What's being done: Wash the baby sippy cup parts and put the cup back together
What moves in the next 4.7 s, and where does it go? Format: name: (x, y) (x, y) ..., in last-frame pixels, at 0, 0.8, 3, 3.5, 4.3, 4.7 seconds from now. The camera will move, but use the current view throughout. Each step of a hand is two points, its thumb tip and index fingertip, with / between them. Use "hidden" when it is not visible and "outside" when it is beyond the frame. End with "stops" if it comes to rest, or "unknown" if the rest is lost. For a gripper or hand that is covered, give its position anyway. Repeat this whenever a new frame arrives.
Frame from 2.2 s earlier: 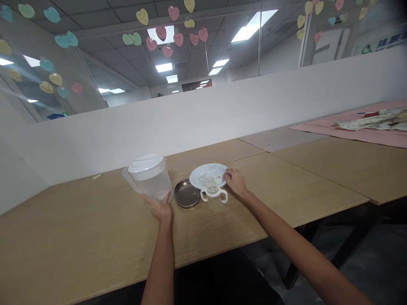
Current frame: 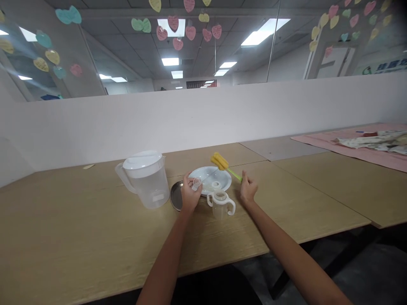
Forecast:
yellow sponge brush with green handle: (226, 168) (216, 176) (215, 182) (214, 181) (217, 179) (217, 179)
thin straw with white weight: (194, 182) (191, 183) hidden (181, 203) stops
clear dome cap: hidden hidden (193, 186) (196, 183) (205, 181) (205, 183)
left hand: (201, 184)/(193, 173) (196, 180)/(190, 173) (197, 185)/(199, 185) (199, 185)/(197, 176) (207, 187)/(201, 176) (207, 188)/(202, 177)
right hand: (244, 172)/(244, 184) (241, 175)/(237, 184) (234, 173)/(235, 180) (233, 172)/(233, 180) (235, 170)/(238, 180) unknown

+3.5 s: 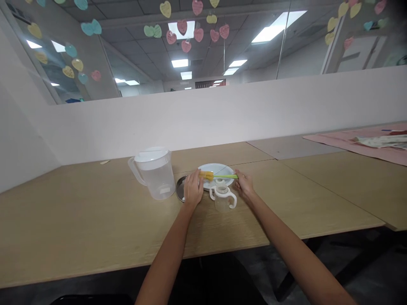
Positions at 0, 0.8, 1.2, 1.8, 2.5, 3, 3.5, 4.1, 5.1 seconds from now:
yellow sponge brush with green handle: (217, 176) (221, 174) (221, 174) (221, 175) (224, 174) (231, 172) stops
clear dome cap: (200, 176) (207, 174) (208, 176) (206, 175) (208, 174) (196, 169) (189, 174) (187, 178) (189, 179)
left hand: (202, 179)/(201, 170) (209, 181)/(204, 170) (210, 182)/(205, 172) (209, 181)/(203, 171) (208, 181)/(203, 171) (198, 176)/(196, 168) (187, 176)/(185, 168) (186, 180)/(185, 173) (209, 182)/(212, 182)

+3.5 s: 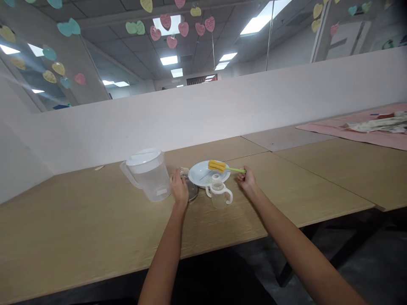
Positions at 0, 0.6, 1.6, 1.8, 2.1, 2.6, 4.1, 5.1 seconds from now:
clear silicone spout: hidden hidden hidden (207, 181) (205, 183) (202, 177) (198, 172) (197, 173)
left hand: (183, 176)/(181, 168) (183, 180)/(181, 173) (205, 181)/(208, 180) (209, 183)/(211, 181) (211, 183)/(211, 183) (200, 176)/(202, 174) (199, 174)/(193, 168) (197, 174)/(188, 168)

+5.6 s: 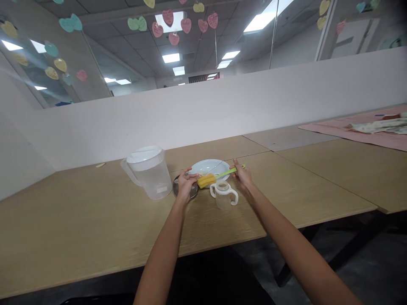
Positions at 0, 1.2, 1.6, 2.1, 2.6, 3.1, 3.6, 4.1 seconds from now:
yellow sponge brush with green handle: (217, 177) (217, 167) (224, 165) (217, 165) (220, 162) (224, 158) (220, 164) (219, 168)

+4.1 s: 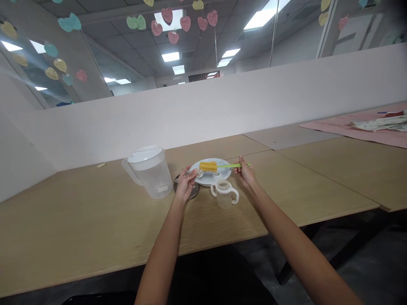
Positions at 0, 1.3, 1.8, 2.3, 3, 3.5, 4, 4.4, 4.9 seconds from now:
yellow sponge brush with green handle: (219, 167) (227, 168) (227, 170) (229, 170) (229, 170) (229, 170) (229, 170) (231, 167) (228, 172)
clear silicone spout: (198, 173) (187, 175) (187, 177) (186, 177) (186, 178) (186, 178) (185, 179) (185, 179) hidden
left hand: (196, 173)/(190, 167) (186, 180)/(186, 175) (188, 181)/(189, 173) unknown
right hand: (241, 154)/(238, 163) (249, 161)/(247, 166) (249, 161)/(247, 166) (251, 163)/(248, 166) (252, 163)/(248, 166) (252, 163)/(248, 166) (252, 163)/(248, 166) (259, 159)/(249, 165) (238, 160)/(234, 170)

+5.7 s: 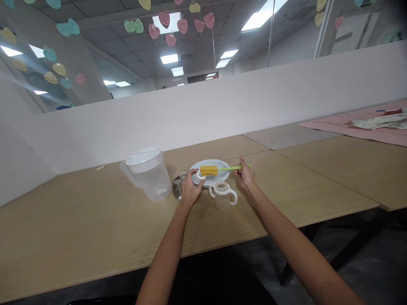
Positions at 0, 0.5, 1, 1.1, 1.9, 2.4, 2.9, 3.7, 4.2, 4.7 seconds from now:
white screw ring collar: (200, 176) (197, 172) (199, 175) (198, 174) (198, 171) (196, 170) (197, 170) (184, 179) (187, 183) (188, 186)
left hand: (203, 180)/(197, 171) (198, 177)/(195, 167) (201, 179)/(197, 168) (200, 179)/(197, 168) (198, 178)/(193, 168) (198, 177)/(191, 167) (197, 177)/(193, 168) (187, 181)/(182, 177) (189, 187)/(185, 181) (186, 183)/(183, 179)

